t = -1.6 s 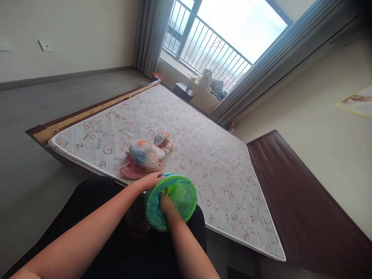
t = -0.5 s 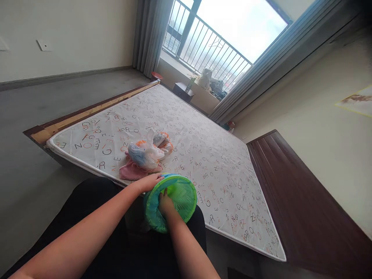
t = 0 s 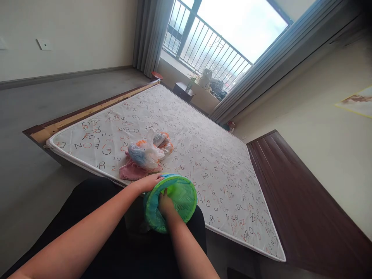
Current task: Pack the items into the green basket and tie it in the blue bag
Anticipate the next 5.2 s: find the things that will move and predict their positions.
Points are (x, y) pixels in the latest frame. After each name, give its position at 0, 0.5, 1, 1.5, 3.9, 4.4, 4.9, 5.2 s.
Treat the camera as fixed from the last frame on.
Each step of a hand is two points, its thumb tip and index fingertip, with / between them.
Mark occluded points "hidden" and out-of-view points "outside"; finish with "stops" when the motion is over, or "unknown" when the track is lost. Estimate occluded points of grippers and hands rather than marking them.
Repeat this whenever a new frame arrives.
green plastic basket: (173, 201) (173, 200) (171, 199) (172, 199) hidden hidden (192, 194) (227, 212)
blue drawstring bag: (158, 203) (157, 203) (157, 203) (157, 203) hidden hidden (167, 197) (171, 197)
white plastic bag with blue-grey and orange contents: (145, 155) (145, 155) (145, 155) (145, 155) (135, 158) (185, 181) (182, 186) (180, 187)
right hand: (158, 202)/(159, 193) (158, 202)/(159, 192) (158, 202)/(159, 192) (158, 201)/(159, 192) (144, 159)/(144, 150) (197, 179)/(193, 174) unknown

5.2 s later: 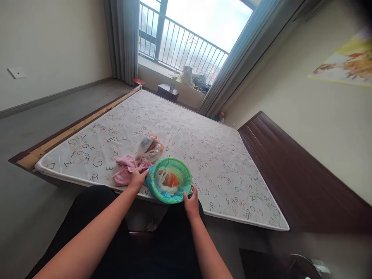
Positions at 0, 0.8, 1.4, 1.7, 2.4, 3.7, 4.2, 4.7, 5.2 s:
green plastic basket: (170, 180) (223, 199) (214, 198) (210, 202) (211, 207) stops
blue drawstring bag: (166, 192) (174, 191) (160, 189) (161, 188) (177, 195) (175, 194) (185, 197) (197, 205) (185, 207)
left hand: (150, 168)/(149, 168) (175, 191)/(180, 183) (155, 183)/(153, 180) (151, 179)/(151, 180) (181, 227)/(191, 217) (128, 163)/(141, 168) (149, 162)/(157, 165) (164, 159)/(168, 168) (177, 177)/(174, 199)
right hand: (187, 190)/(191, 183) (185, 189)/(186, 186) (181, 189)/(184, 183) (181, 192)/(185, 183) (181, 191)/(185, 183) (213, 187)/(210, 188) (222, 178)/(225, 187) (234, 181)/(224, 183) (188, 198)/(184, 191)

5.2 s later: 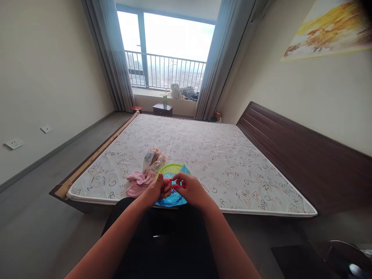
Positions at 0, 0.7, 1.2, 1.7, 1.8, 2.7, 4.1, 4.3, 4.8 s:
blue drawstring bag: (174, 194) (172, 192) (173, 190) (173, 187) (173, 186) (173, 192) (173, 190) (172, 188) (169, 188)
left hand: (162, 172)/(166, 190) (171, 180)/(175, 195) (181, 193)/(186, 190) (186, 202)/(187, 199) (186, 201)/(184, 198) (169, 183)/(169, 190) (176, 194)/(178, 198) (176, 196)/(178, 199) (179, 199)/(181, 201)
right hand: (176, 188)/(171, 182) (176, 194)/(168, 183) (184, 177)/(185, 185) (190, 175)/(194, 179) (189, 174)/(193, 179) (175, 198)/(183, 205) (173, 190)/(170, 192) (173, 192)/(172, 191) (174, 191)/(174, 189)

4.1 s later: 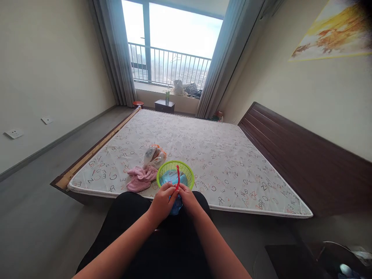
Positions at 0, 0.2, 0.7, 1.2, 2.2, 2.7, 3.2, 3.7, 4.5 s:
left hand: (178, 190)/(179, 194) (178, 192)/(180, 195) (180, 195)/(182, 197) (182, 198)/(185, 199) (183, 199)/(184, 205) (164, 189)/(165, 194) (162, 202)/(162, 206) unknown
right hand: (174, 186)/(172, 188) (175, 188)/(174, 187) (176, 187)/(175, 185) (180, 186)/(180, 186) (186, 183)/(185, 186) (189, 186)/(188, 191) (184, 192)/(183, 196) stops

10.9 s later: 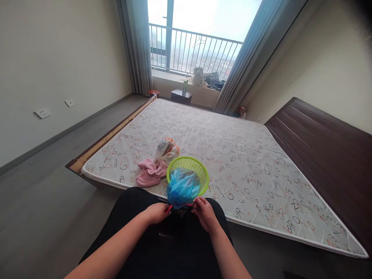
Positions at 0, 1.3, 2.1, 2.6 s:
blue drawstring bag: (183, 188) (184, 186) (194, 184) (196, 183)
left hand: (170, 213)/(169, 214) (170, 195)/(167, 205) (171, 183)/(179, 186) (169, 190)/(182, 202)
right hand: (197, 197)/(195, 202) (196, 195)/(194, 202) (207, 200)/(197, 200) (222, 186)/(210, 190)

